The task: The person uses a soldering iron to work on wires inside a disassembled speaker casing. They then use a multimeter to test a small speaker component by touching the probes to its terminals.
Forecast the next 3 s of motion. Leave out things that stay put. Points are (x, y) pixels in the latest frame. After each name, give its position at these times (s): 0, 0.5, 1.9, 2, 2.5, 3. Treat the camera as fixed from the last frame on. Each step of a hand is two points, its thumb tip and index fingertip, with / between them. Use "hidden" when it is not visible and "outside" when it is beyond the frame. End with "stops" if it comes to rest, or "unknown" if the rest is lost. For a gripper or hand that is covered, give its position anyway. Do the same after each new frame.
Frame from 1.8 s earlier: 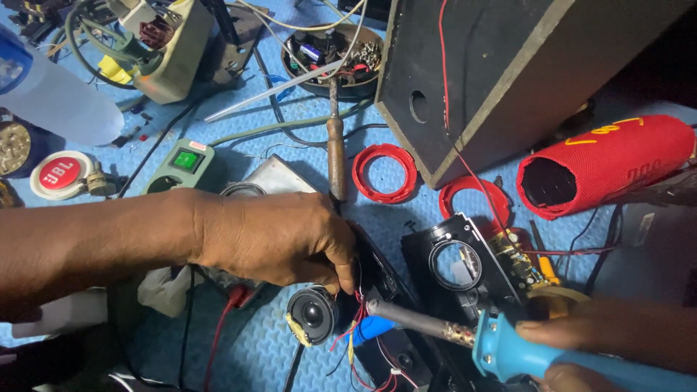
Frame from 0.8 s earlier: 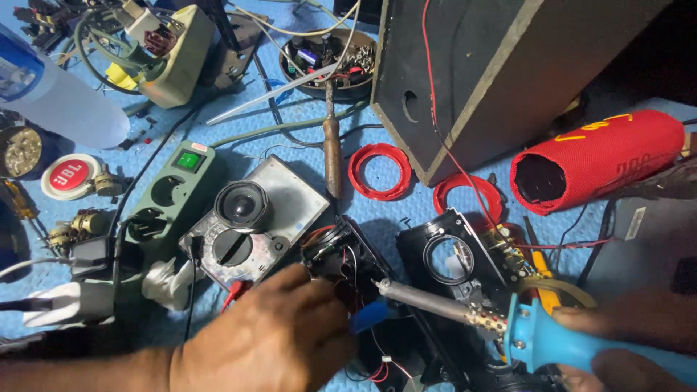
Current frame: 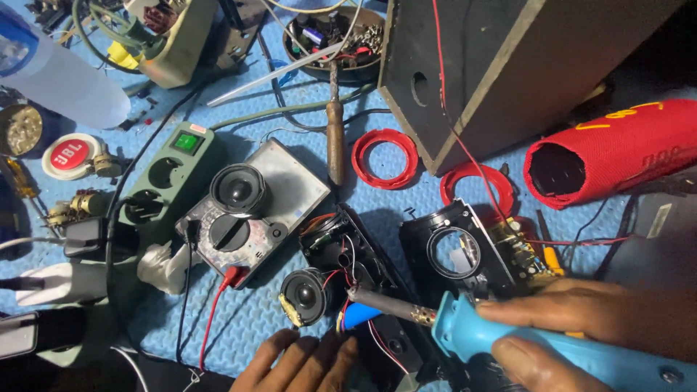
blue-handled soldering iron: (463, 329) (466, 334) (502, 348) (502, 349) (505, 349) (509, 353)
left hand: (336, 354)/(357, 341) (321, 344)/(336, 324) (328, 362)/(325, 330) (330, 358)/(337, 334) (334, 343)/(335, 329) (335, 346)/(336, 323)
right hand: (519, 346)/(479, 301) (521, 353)/(485, 308) outside/(535, 338) outside/(538, 337) outside/(536, 334) (594, 386)/(540, 347)

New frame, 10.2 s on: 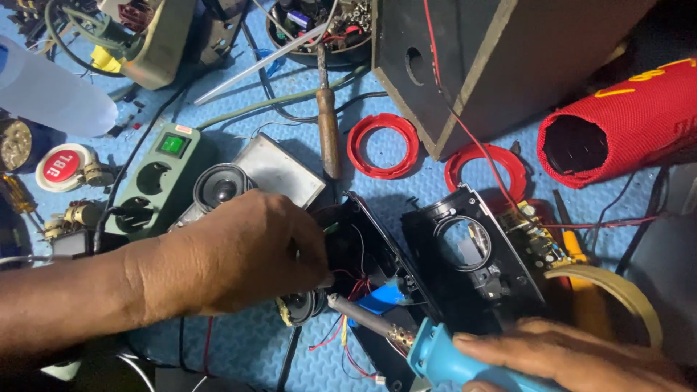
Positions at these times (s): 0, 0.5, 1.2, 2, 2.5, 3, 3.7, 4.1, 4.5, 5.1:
blue-handled soldering iron: (436, 354) (442, 340) (457, 335) (473, 337) (477, 337) (475, 340) (472, 340) (476, 340) stops
left hand: (320, 273)/(320, 282) (320, 273)/(319, 280) (312, 275)/(315, 284) (315, 278)/(313, 288) (318, 279)/(310, 289) (313, 279)/(311, 293) (309, 282)/(313, 291) (307, 283)/(314, 292) (309, 283)/(313, 291) (306, 282)/(307, 299)
right hand: outside/(468, 334) (489, 375)/(459, 315) (501, 355)/(477, 310) (529, 366)/(496, 317) (538, 367)/(502, 318) (530, 369)/(498, 320) (530, 372)/(496, 321) (532, 373)/(500, 323) (535, 370)/(503, 327) (536, 369)/(502, 325)

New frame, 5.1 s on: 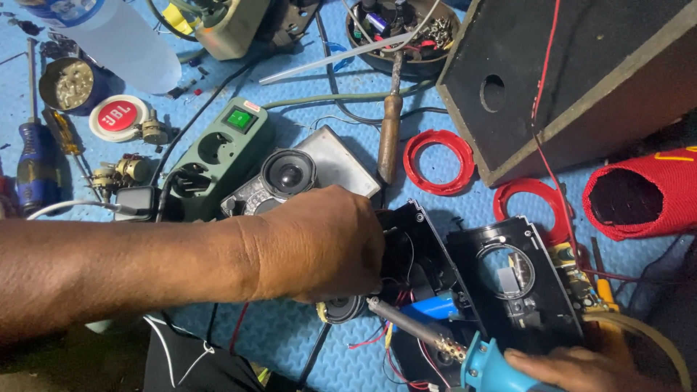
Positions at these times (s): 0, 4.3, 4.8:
left hand: (367, 277)/(361, 294) outside (83, 115)/(87, 121)

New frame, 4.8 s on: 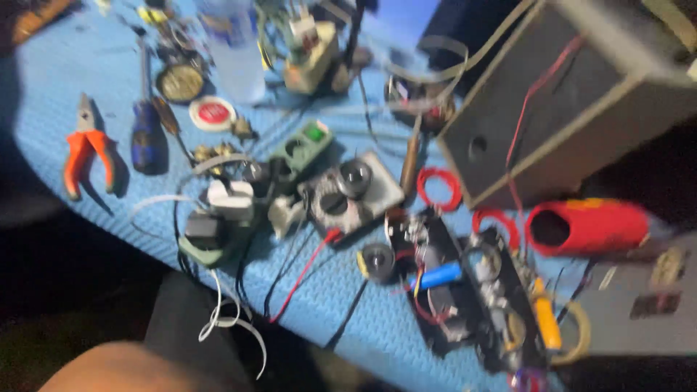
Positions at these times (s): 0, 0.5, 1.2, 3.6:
blue-handled soldering iron: hidden (351, 247) outside hidden
left hand: (152, 107)/(150, 113) outside outside (291, 337)/(291, 335)

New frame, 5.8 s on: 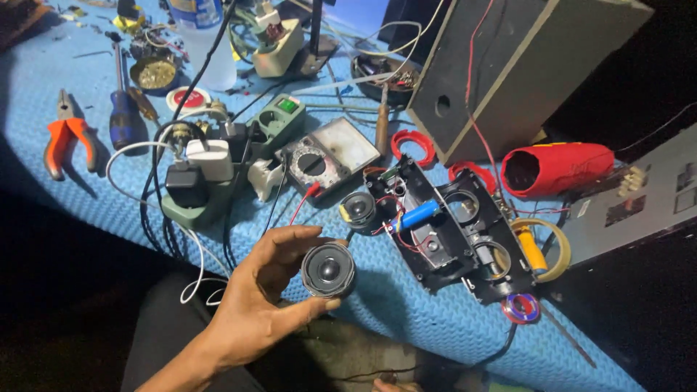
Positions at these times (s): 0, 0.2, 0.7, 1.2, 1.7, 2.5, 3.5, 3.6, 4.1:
small round black speaker driver: (328, 269) (326, 289) (340, 340) (339, 337) (337, 339) (338, 342) (338, 339) stops
left hand: (334, 306)/(320, 236) (320, 315)/(323, 248) (323, 336)/(347, 288) (325, 330)/(343, 291) (338, 371)/(337, 285) (341, 385)/(332, 307) (326, 377)/(340, 307) (322, 365)/(342, 305) (307, 344)/(352, 315)

